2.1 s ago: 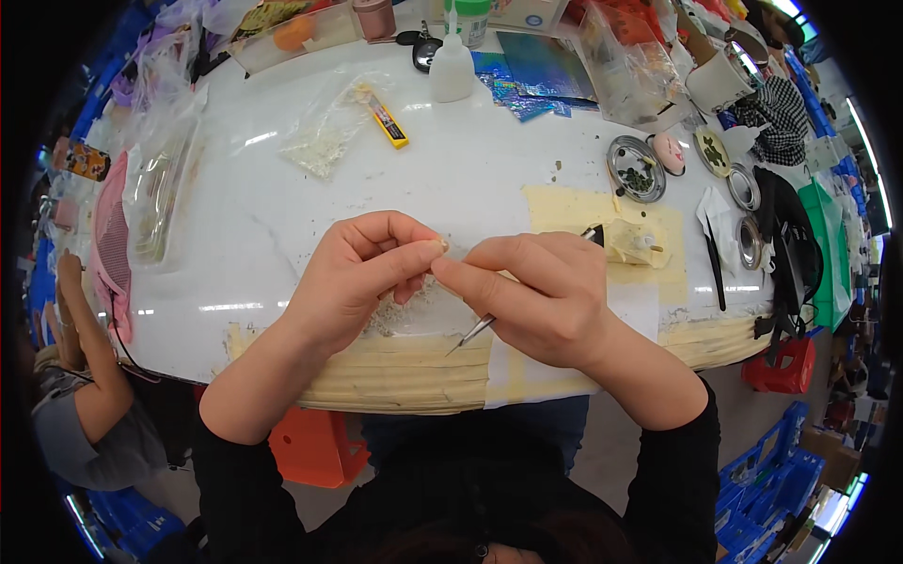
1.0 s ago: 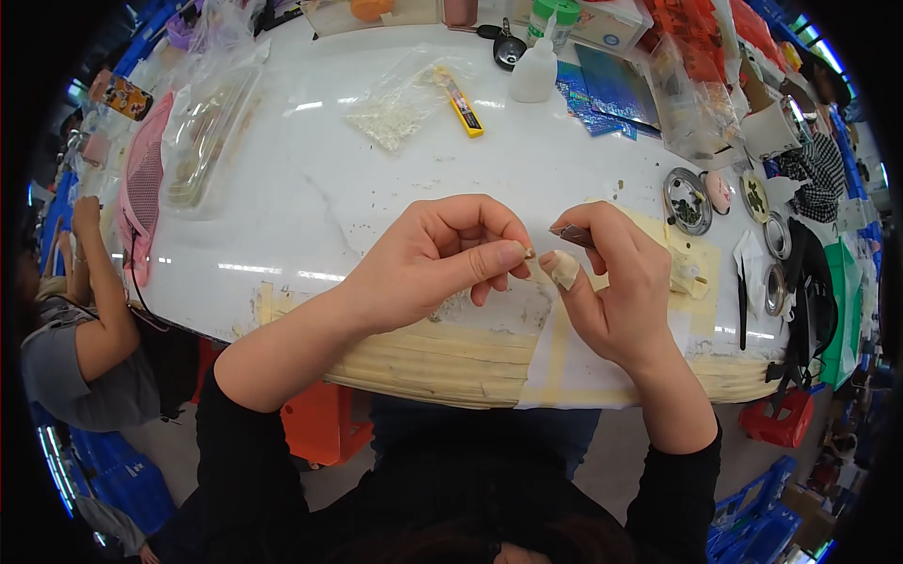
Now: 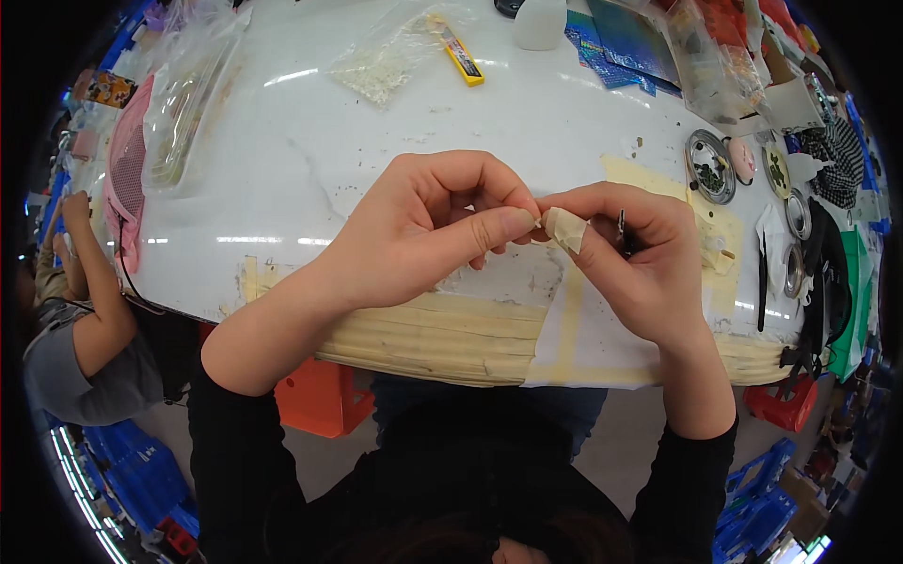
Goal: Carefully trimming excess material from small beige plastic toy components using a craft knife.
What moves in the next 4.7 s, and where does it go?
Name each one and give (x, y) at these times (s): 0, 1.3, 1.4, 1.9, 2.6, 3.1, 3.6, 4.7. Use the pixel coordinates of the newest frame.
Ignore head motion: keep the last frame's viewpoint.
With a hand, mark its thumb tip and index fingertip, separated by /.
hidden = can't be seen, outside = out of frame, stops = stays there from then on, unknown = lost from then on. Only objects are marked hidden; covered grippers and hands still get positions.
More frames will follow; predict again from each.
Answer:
metal craft knife: (622, 233) (604, 242) (608, 247) (620, 233) (608, 231) (608, 246) (598, 236) (576, 209)
small beige plastic component: (539, 223) (542, 211) (543, 211) (535, 211) (540, 199) (538, 205) (534, 204) (543, 213)
left hand: (525, 222)/(525, 225) (526, 206)/(530, 217) (529, 203)/(532, 214) (522, 196)/(512, 228) (509, 215)/(532, 191) (510, 221)/(528, 203) (512, 220)/(521, 205) (508, 211)/(536, 199)
right hand: (562, 232)/(540, 208) (576, 229)/(558, 198) (568, 238)/(553, 204) (569, 237)/(543, 205) (572, 223)/(559, 201) (576, 230)/(558, 204) (570, 231)/(554, 197) (556, 216)/(598, 217)

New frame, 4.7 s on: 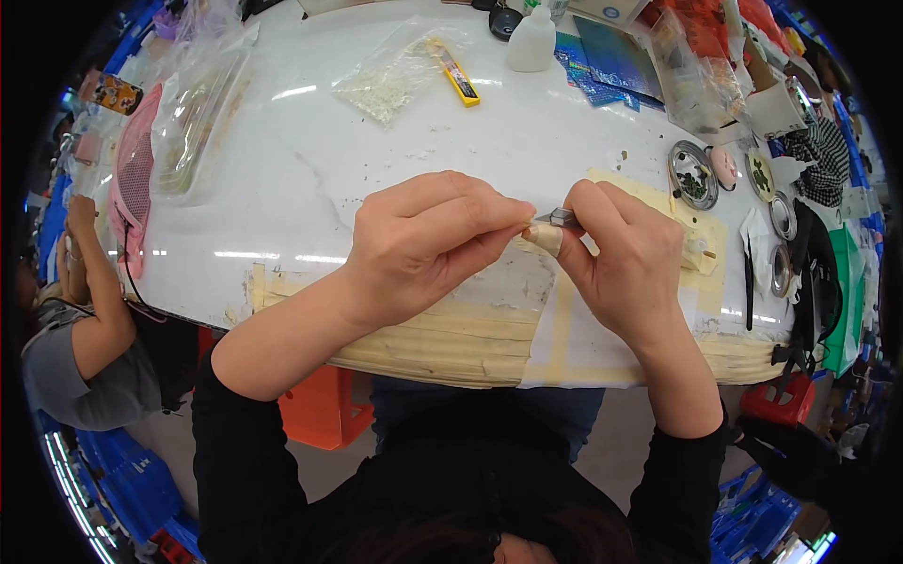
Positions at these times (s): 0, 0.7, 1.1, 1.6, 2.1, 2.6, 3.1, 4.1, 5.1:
small beige plastic component: (533, 221) (533, 221) (532, 224) (532, 224) (532, 225) (532, 225) (532, 225) (526, 200) hidden
right hand: (546, 225)/(584, 225) (542, 230)/(575, 224) (543, 234)/(570, 227) (547, 237)/(567, 227) (534, 237)/(576, 226) (544, 236)/(572, 228) (542, 236)/(573, 224) (529, 246)/(578, 234) (529, 239)/(591, 233)

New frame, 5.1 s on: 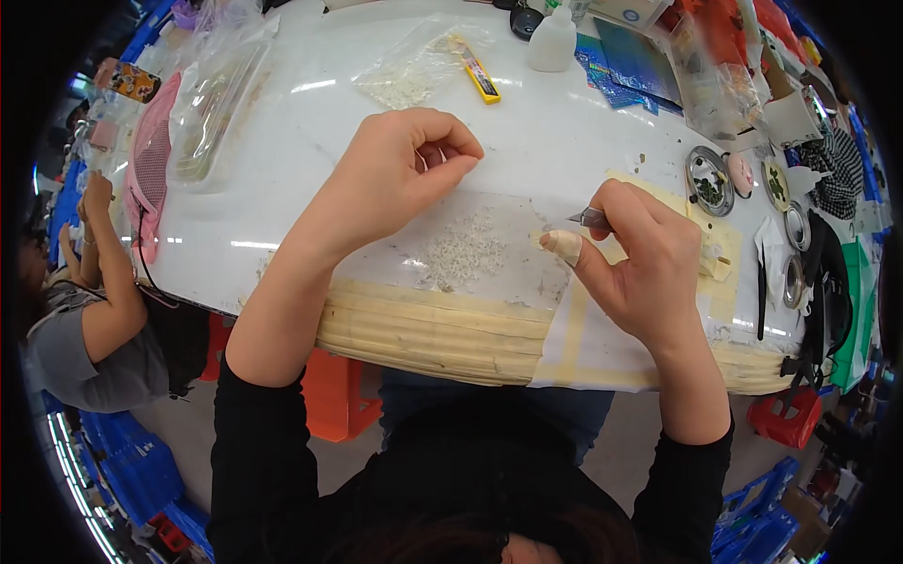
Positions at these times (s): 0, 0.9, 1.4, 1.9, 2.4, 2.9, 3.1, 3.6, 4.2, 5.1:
metal craft knife: (594, 220) (600, 233) (599, 266) (605, 268) (603, 261) (619, 250) (616, 246) (581, 218) stops
small beige plastic component: hidden (528, 178) (544, 211) (544, 219) (544, 214) (551, 212) (546, 206) (543, 218) stops
left hand: (469, 162)/(465, 157) (525, 189)/(506, 202) (538, 198)/(536, 226) (535, 191)/(530, 227) (535, 201)/(520, 230) (534, 224)/(539, 219) (526, 224)/(533, 213) (515, 217)/(531, 209) stops
right hand: (546, 237)/(608, 234) (558, 233)/(583, 218) (569, 235)/(562, 210) (569, 244)/(558, 221) (567, 242)/(558, 216) (575, 242)/(569, 213) (574, 242)/(566, 204) (548, 231)/(601, 221) (572, 228)/(601, 224) (574, 230)/(599, 225)

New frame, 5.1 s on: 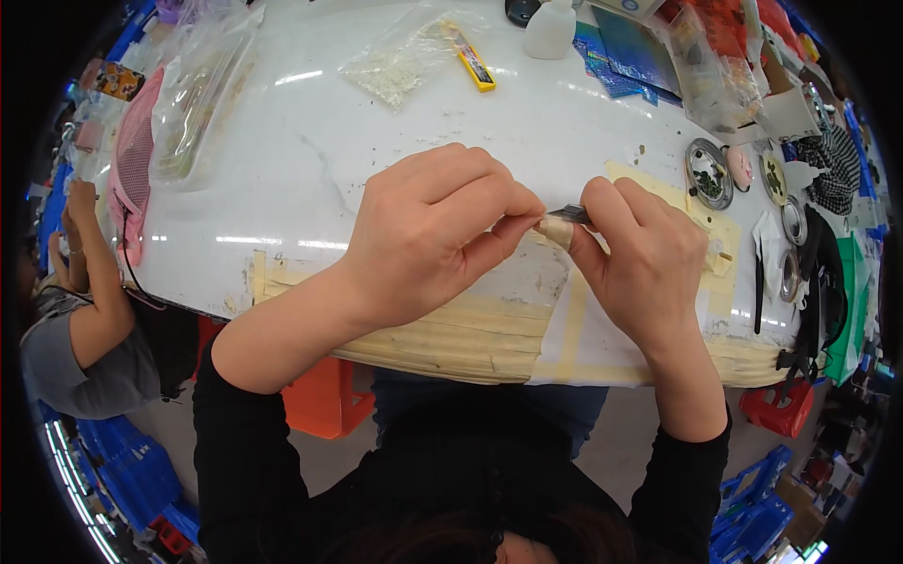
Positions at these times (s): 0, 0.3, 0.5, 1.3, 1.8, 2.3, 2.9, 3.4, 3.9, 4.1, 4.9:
metal craft knife: (576, 214) (574, 215) (571, 219) (574, 214) (571, 221) (589, 212) (604, 260) (596, 265) (614, 249) (612, 256) (577, 213)
left hand: (507, 211)/(527, 205) (506, 212)/(529, 204) (505, 213)/(526, 206) (506, 212)/(526, 206) (507, 214)/(529, 209) (535, 208)/(533, 211) (531, 210)/(543, 214) (532, 210)/(539, 216) (534, 213)/(541, 212) (531, 224)/(539, 214) (521, 222)/(548, 201)
right hand: (574, 223)/(601, 219) (570, 223)/(598, 218) (566, 226)/(594, 220) (562, 223)/(595, 220) (574, 227)/(594, 221) (560, 223)/(603, 222) (581, 233)/(553, 194) (583, 232)/(552, 194) (583, 226)/(564, 195) (584, 229)/(563, 198) (540, 222)/(584, 224)

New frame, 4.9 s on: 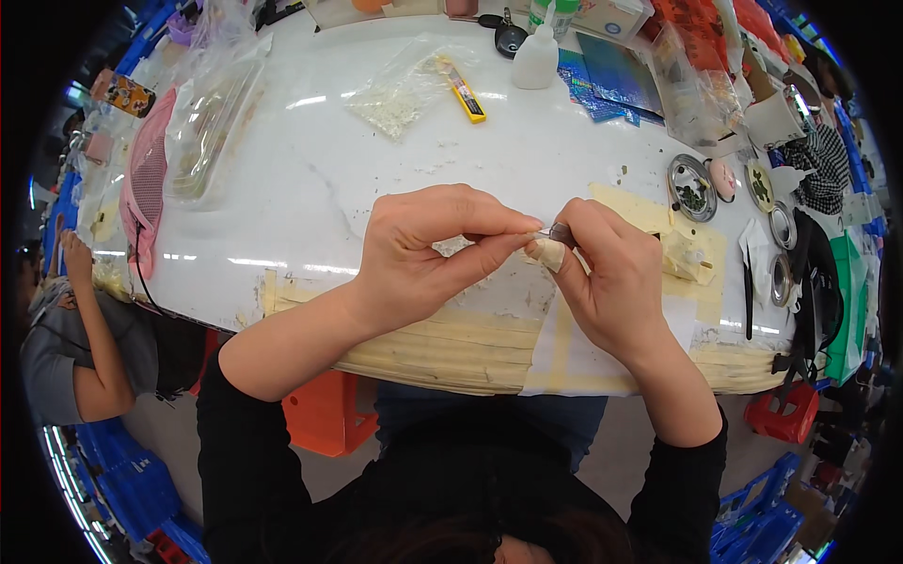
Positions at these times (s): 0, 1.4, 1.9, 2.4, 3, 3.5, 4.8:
metal craft knife: (560, 233) hidden (556, 244) (577, 227) (576, 226) (570, 226) (598, 270)
left hand: (508, 242)/(531, 222) (508, 248)/(531, 229) (505, 235)/(523, 221) (437, 157)/(434, 152) (468, 226)/(459, 217) (475, 213)/(464, 208) (518, 235)/(526, 228)

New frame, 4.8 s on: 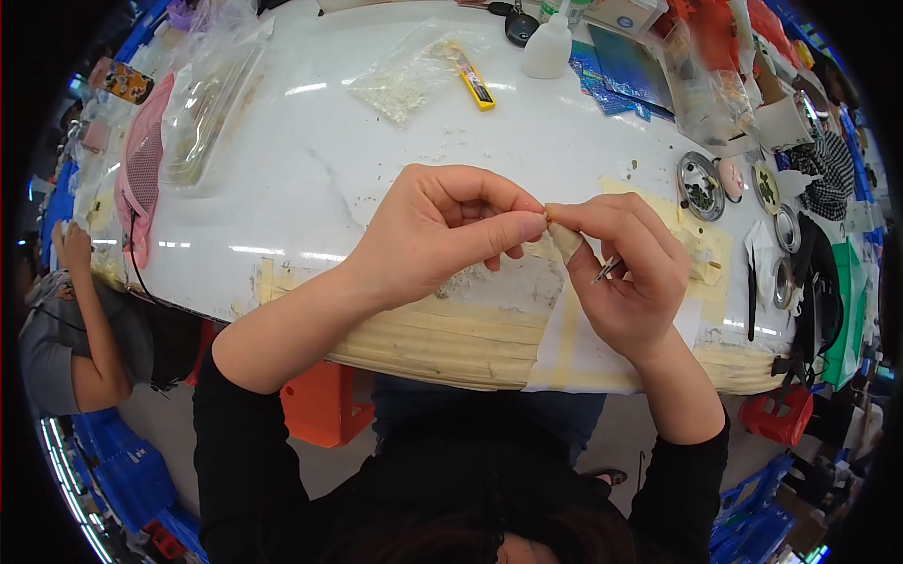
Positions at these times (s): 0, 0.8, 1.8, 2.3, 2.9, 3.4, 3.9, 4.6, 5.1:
metal craft knife: (610, 266) (578, 221) (572, 227) (573, 226) (572, 228) (571, 230) (572, 234) (572, 241) (599, 224)
small beige plastic component: (546, 216) (549, 220) hidden hidden (550, 229) (551, 229) (550, 234) (550, 234) (538, 223)
right hand: (575, 241)/(559, 211) (548, 238)/(578, 227) (553, 237)/(581, 238) (555, 239)/(580, 238) (550, 241)/(578, 240) (554, 242)/(576, 239) (560, 248)/(573, 243) (548, 251)/(579, 250) (562, 237)/(574, 228)

